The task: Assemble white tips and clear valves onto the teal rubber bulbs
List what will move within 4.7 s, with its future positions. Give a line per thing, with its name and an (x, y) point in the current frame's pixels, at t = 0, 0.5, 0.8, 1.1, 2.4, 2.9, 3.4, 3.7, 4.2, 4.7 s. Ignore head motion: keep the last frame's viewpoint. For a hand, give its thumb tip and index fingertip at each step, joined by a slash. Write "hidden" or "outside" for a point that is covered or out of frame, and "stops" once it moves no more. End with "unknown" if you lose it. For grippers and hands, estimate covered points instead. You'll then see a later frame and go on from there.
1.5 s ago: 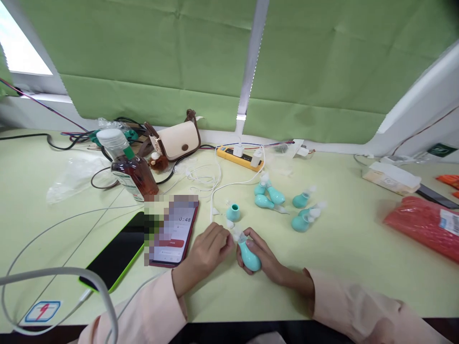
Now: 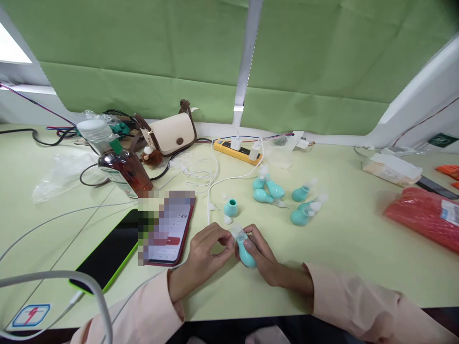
teal rubber bulb: (246, 254) (250, 251) (251, 257) (252, 263) (251, 245) (245, 259) (253, 217) (246, 201) stops
clear plastic valve: (238, 234) (238, 230) (238, 235) (237, 235) (241, 238) (229, 254) (229, 240) (221, 222) hidden hidden
left hand: (232, 239)/(234, 245) (230, 241)/(235, 233) (229, 242)/(239, 238) (227, 244)/(234, 243) (234, 249)/(232, 236) (241, 256)/(225, 269) (231, 243)/(229, 237) (210, 228)/(226, 215) (232, 249)/(239, 243) (232, 245)/(236, 238)
right hand: (245, 240)/(242, 243) (246, 230)/(243, 240) (244, 233)/(239, 245) (243, 239)/(246, 247) (241, 249)/(241, 238) (232, 273)/(234, 256) (241, 219)/(242, 211) (239, 204)/(240, 192) (256, 187)/(260, 171) (265, 184)/(262, 171)

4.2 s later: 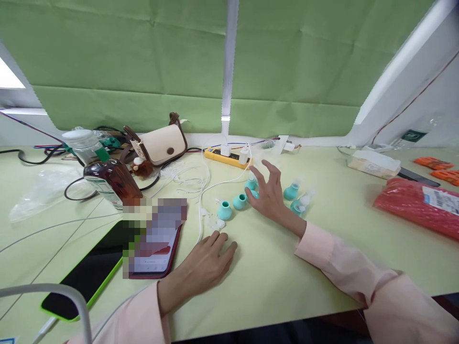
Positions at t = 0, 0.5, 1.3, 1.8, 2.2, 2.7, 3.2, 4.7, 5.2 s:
teal rubber bulb: (251, 184) (247, 183) (243, 259) (247, 256) (241, 243) (237, 257) (236, 255) (236, 258) (241, 215)
clear plastic valve: hidden (255, 175) (234, 259) (236, 254) (228, 236) (228, 240) (230, 238) (223, 256) (215, 242)
white tip: hidden (261, 170) (228, 263) (218, 244) (214, 220) hidden hidden hidden hidden
left hand: (227, 255)/(234, 247) (226, 249)/(230, 243) (227, 254)/(220, 271) (219, 236)/(212, 256) (213, 238)/(218, 227) (227, 249)/(224, 257) (220, 246)/(226, 241) (222, 240)/(215, 268) (221, 245)/(218, 243)
right hand: (247, 189)/(249, 171) (254, 184)/(250, 172) (229, 268)/(227, 255) (235, 262)/(234, 258) (232, 249)/(228, 240) (227, 258)/(228, 245) (227, 249)/(232, 242) (224, 267)/(229, 263) (240, 221)/(235, 216)

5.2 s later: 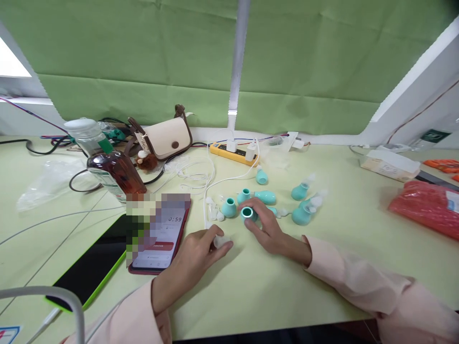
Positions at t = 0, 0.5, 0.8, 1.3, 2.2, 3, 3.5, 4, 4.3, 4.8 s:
teal rubber bulb: (272, 211) (272, 211) (263, 211) (263, 212) (261, 233) (249, 242) (255, 241) (245, 229) (244, 228) (242, 225)
clear plastic valve: (220, 242) (224, 230) (224, 230) (224, 230) (224, 230) hidden hidden hidden hidden hidden
clear plastic valve: (280, 213) (279, 214) (279, 214) (279, 215) (248, 253) (225, 250) (228, 265) (228, 234) (230, 245) (241, 243)
white tip: (285, 212) (284, 214) (284, 215) (284, 217) (225, 269) (226, 225) (226, 225) hidden hidden hidden
left hand: (226, 244)/(222, 242) (213, 235)/(223, 221) (213, 236)/(223, 223) (224, 242)/(227, 228) (234, 268)/(231, 281) (228, 249)/(226, 249) (225, 243)/(218, 270) (227, 232)/(228, 230) (225, 230)/(221, 237) (231, 251)/(237, 248)
right hand: (246, 220)/(240, 215) (246, 208)/(247, 201) (270, 209)/(268, 204) (273, 219)/(257, 207) (260, 258)/(250, 239) (238, 261)/(240, 240) (251, 265)/(246, 245) (241, 236)/(232, 221) (236, 255)/(224, 237) (240, 251)/(237, 248)

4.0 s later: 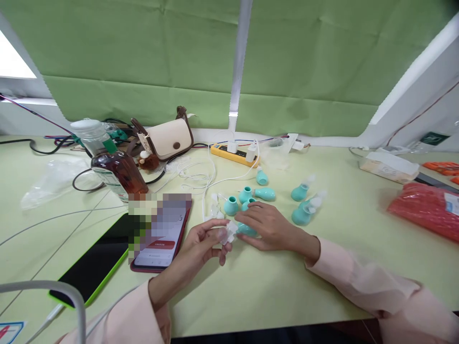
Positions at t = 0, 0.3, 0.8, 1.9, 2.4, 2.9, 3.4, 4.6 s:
clear plastic valve: (229, 232) (231, 243) (242, 241) (244, 253) (245, 243) (245, 251) (242, 244) (244, 244)
left hand: (228, 230)/(229, 229) (226, 229)/(222, 235) (232, 249)/(238, 247) (230, 263)/(234, 263) (234, 256)/(236, 245) (235, 255)/(240, 257) (226, 251)/(237, 245) (230, 248)/(233, 253)
right hand: (241, 235)/(233, 220) (236, 254)/(225, 236) (241, 250)/(238, 247) (245, 265)/(243, 261) (244, 252)/(242, 248) (247, 259)/(239, 248) (243, 251)/(237, 245) (245, 252)/(240, 245)

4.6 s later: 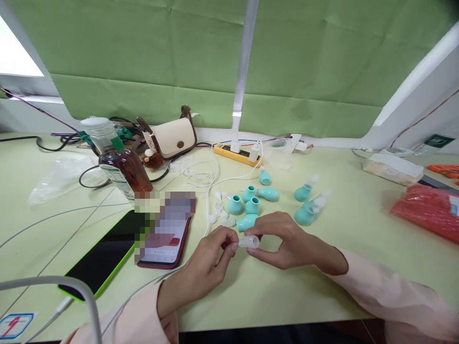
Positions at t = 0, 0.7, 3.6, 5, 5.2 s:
teal rubber bulb: (304, 216) (304, 216) (289, 233) (263, 269) (264, 261)
clear plastic valve: (249, 242) (246, 218) hidden hidden hidden
clear plastic valve: hidden hidden (296, 218) (251, 261) (253, 250)
white tip: hidden hidden (301, 209) (244, 239) (240, 226)
left hand: (235, 246)/(238, 251) (219, 238)/(223, 244) (275, 282)/(267, 283) (240, 225)/(236, 253) (240, 225)/(236, 235)
right hand: (250, 249)/(246, 243) (249, 222)/(244, 216) (285, 223)/(291, 218) (248, 266)/(252, 270) (247, 262)/(246, 261)

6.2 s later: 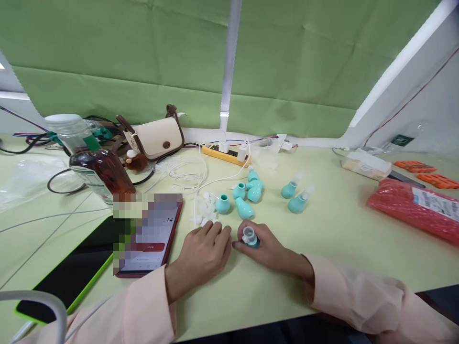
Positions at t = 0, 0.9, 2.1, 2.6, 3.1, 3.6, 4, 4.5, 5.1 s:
teal rubber bulb: (252, 241) (246, 269) (266, 219) stops
clear plastic valve: (248, 234) (230, 260) (239, 242) (239, 240) (239, 242) stops
left hand: (225, 239)/(230, 233) (244, 253)/(233, 277) (238, 252)/(242, 231) (236, 249)/(238, 233) (239, 252)/(237, 247) (231, 248)/(240, 244) (232, 250)/(240, 247) (228, 252)/(235, 249) (229, 248)/(232, 252)
right hand: (236, 246)/(243, 244) (237, 271)/(239, 274) (244, 249)/(238, 238) (242, 250)/(244, 241) (241, 246)/(250, 244) (243, 244)/(241, 230) stops

